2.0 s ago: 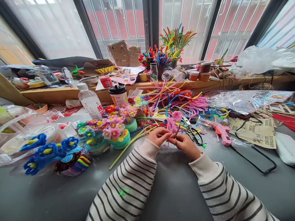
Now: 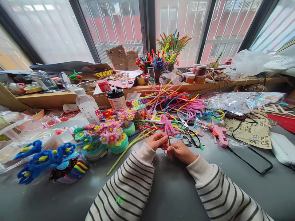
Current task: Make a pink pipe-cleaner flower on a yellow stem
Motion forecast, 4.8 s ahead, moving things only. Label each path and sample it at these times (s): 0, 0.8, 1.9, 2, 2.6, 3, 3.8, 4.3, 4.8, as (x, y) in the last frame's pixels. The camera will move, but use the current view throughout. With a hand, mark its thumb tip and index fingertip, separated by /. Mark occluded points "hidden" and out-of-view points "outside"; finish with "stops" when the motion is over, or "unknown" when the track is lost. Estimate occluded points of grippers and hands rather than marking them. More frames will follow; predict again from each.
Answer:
dark strip of floral tape: (170, 144) (170, 144) (172, 153) (172, 152) (172, 146) (169, 144) (170, 141) stops
left hand: (169, 137)/(167, 141) (171, 139)/(167, 143) (169, 138)/(168, 142) (168, 138)/(168, 142) (166, 133)/(163, 136) (167, 135)/(165, 140) (171, 138)/(167, 142) stops
right hand: (168, 147)/(172, 161) (168, 146)/(171, 160) (166, 151)/(169, 166) (166, 151)/(167, 166) (167, 145)/(168, 154) (166, 152)/(170, 157) stops

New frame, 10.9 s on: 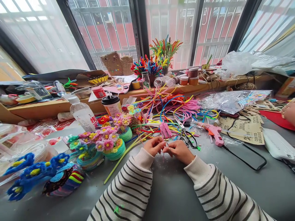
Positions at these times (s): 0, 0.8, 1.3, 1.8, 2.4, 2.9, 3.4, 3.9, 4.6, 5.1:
left hand: (167, 143)/(163, 146) (165, 141)/(162, 145) (164, 139)/(161, 143) (164, 140)/(161, 144) (164, 140)/(162, 144) (162, 138)/(162, 143) (162, 139)/(163, 142) (164, 139)/(164, 144) (165, 140)/(162, 141) (166, 142)/(163, 144)
right hand: (162, 148)/(171, 158) (162, 147)/(172, 157) (161, 149)/(171, 158) (161, 148)/(171, 158) (161, 151)/(173, 157) (163, 147)/(168, 158) stops

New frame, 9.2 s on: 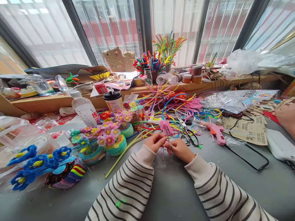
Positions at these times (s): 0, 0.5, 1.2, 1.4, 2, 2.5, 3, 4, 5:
pink pipe-cleaner flower on a thin stem: (163, 130) (162, 128) (161, 129) (150, 121) (141, 108) (154, 116) (160, 122) (165, 127) (165, 128)
dark strip of floral tape: (168, 141) (167, 142) (166, 142) (170, 141) (141, 185) (155, 159) (165, 139) stops
left hand: (168, 139)/(165, 141) (166, 135)/(163, 139) (164, 135)/(163, 139) (157, 127)/(156, 130) (149, 109)/(149, 111) (152, 123)/(150, 125) (157, 130)/(155, 132) (163, 132)/(162, 134) (165, 136)/(164, 140)
right hand: (164, 143)/(170, 157) (163, 148)/(168, 158) (163, 147)/(167, 158) (163, 147)/(163, 155) (132, 192)/(148, 187) (147, 177)/(148, 178) (162, 140)/(161, 151) (160, 142)/(167, 152) (162, 141)/(169, 152)

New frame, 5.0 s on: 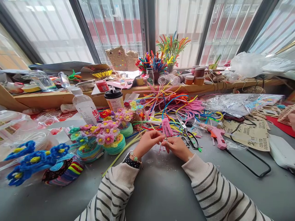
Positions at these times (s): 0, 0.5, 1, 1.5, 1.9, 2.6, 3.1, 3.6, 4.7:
pink pipe-cleaner flower on a thin stem: (165, 129) (163, 127) (164, 126) (165, 128) (165, 128) (163, 127) (167, 126) (165, 126) (155, 121)
left hand: (165, 137)/(163, 141) (165, 136)/(163, 139) (163, 133)/(162, 136) (165, 136)/(164, 139) (165, 136)/(164, 140) (165, 136)/(161, 138) (165, 135)/(164, 140) (165, 136)/(163, 140) (161, 133)/(160, 135)
right hand: (161, 142)/(168, 154) (162, 144)/(168, 154) (163, 142)/(166, 153) (161, 144)/(166, 155) (162, 145)/(166, 156) (163, 145)/(163, 155) (162, 144)/(165, 155) (162, 144)/(167, 157) (160, 147)/(159, 154)

